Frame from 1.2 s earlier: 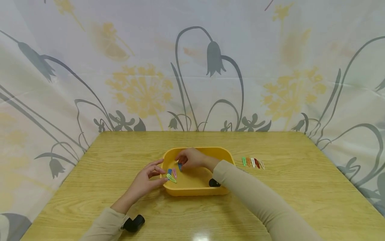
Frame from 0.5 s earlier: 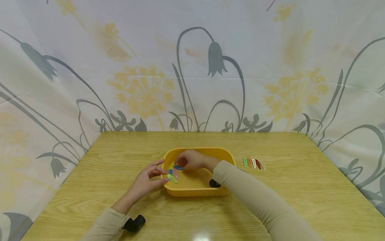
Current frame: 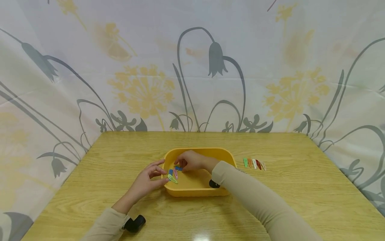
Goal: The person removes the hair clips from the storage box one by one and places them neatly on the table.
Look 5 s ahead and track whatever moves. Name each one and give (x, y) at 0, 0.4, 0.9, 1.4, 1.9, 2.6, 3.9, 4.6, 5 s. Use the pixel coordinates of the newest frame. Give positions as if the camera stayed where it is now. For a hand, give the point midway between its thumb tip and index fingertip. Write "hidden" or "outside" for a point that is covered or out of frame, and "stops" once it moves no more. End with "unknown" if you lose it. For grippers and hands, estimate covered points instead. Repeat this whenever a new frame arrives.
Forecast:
blue hair clip: (179, 169) (179, 168) (181, 167) (182, 160) (191, 157) (209, 154) (247, 158) (264, 163) (268, 165)
right hand: (180, 167) (181, 167) (184, 166) (184, 160) (192, 156) (211, 152) (248, 155) (265, 159) (269, 161)

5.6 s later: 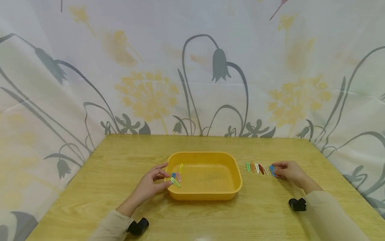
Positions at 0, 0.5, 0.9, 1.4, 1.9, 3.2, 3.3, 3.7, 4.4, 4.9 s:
right hand: (274, 169) (274, 168) (272, 167) (266, 155) (256, 152) (219, 148) (216, 149) (204, 151) (190, 161) (185, 169)

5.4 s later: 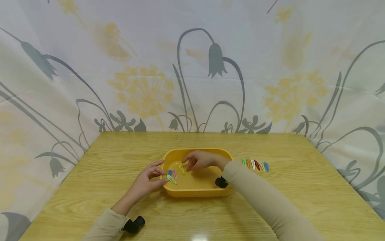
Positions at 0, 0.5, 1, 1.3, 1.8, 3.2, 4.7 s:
yellow hair clip: (182, 170) (183, 172) (190, 168) (189, 167) (187, 168) (186, 168) (204, 152)
right hand: (189, 167) (184, 170) (191, 165) (190, 164) (187, 166) (189, 167) (206, 151)

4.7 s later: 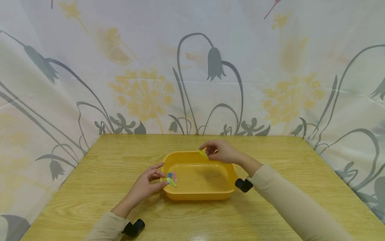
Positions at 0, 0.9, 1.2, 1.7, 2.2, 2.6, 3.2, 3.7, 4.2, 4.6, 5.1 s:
yellow hair clip: (203, 154) (230, 155) (239, 157) (249, 161) (260, 163) (268, 164) (271, 168) stops
right hand: (205, 153) (232, 153) (239, 156) (250, 160) (261, 161) (269, 162) (271, 167) (272, 167) (267, 156) (260, 151) (249, 149)

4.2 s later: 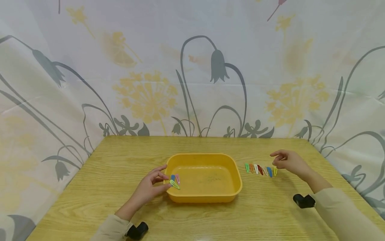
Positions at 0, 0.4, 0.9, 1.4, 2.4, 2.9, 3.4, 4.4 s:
right hand: (271, 158) (264, 153) (252, 151) (238, 150) (200, 151) (191, 160) (185, 169) (177, 177)

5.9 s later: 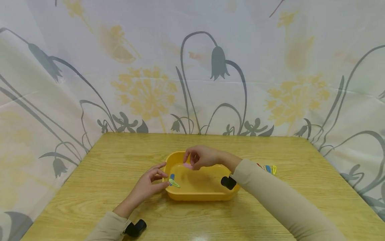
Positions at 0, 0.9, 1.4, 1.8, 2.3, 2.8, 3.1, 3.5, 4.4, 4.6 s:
pink hair clip: (188, 165) (213, 162) (229, 162) (241, 159) (258, 160) (277, 167) (282, 171) stops
right hand: (190, 166) (215, 163) (230, 161) (242, 159) (258, 159) (278, 166) (283, 170) (282, 170) (280, 165) (278, 162)

